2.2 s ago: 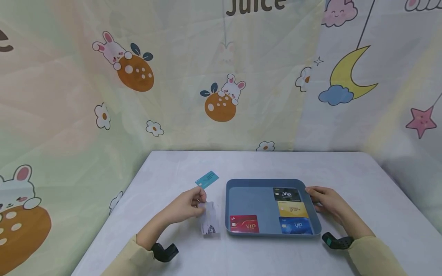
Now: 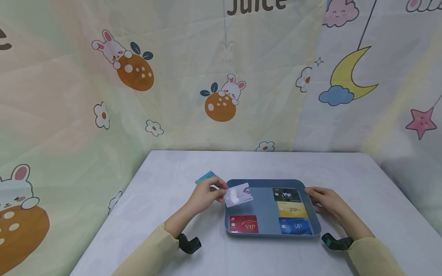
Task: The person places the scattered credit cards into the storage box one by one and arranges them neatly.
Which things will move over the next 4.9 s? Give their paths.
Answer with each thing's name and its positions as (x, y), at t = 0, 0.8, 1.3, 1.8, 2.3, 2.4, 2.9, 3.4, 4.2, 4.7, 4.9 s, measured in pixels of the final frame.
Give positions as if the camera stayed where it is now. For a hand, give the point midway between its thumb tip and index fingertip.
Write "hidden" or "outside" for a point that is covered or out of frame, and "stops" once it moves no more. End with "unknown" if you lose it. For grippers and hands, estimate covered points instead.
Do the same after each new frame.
white card: (238, 195) (244, 200) (243, 206) stops
left hand: (228, 191) (236, 193) (237, 199) (236, 202) (237, 203) (237, 203) (237, 202) (238, 202) (235, 191) (226, 184) (223, 184)

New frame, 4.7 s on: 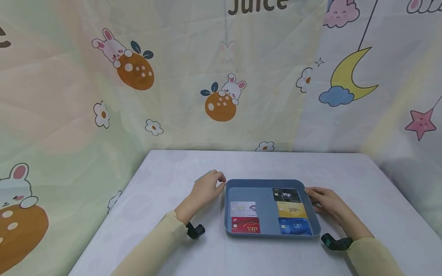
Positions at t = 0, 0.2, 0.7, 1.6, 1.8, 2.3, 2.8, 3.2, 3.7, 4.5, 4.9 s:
teal card: (208, 179) (209, 179) (211, 179) (208, 180) (208, 180) (210, 180) (210, 180) (211, 177) (216, 174) (226, 176) (229, 179)
left hand: (226, 184) (223, 184) (215, 181) (208, 181) (208, 181) (207, 182) (207, 182) (209, 179) (215, 177) (224, 178) (228, 181)

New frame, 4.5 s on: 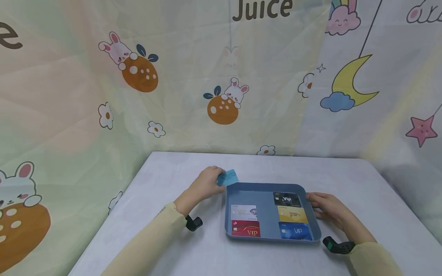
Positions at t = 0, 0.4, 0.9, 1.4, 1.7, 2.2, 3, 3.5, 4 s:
teal card: (227, 179) (231, 182) (235, 184) (239, 187) (242, 188) (244, 192) (244, 195) stops
left hand: (226, 181) (229, 184) (234, 187) (237, 191) (240, 194) (243, 197) stops

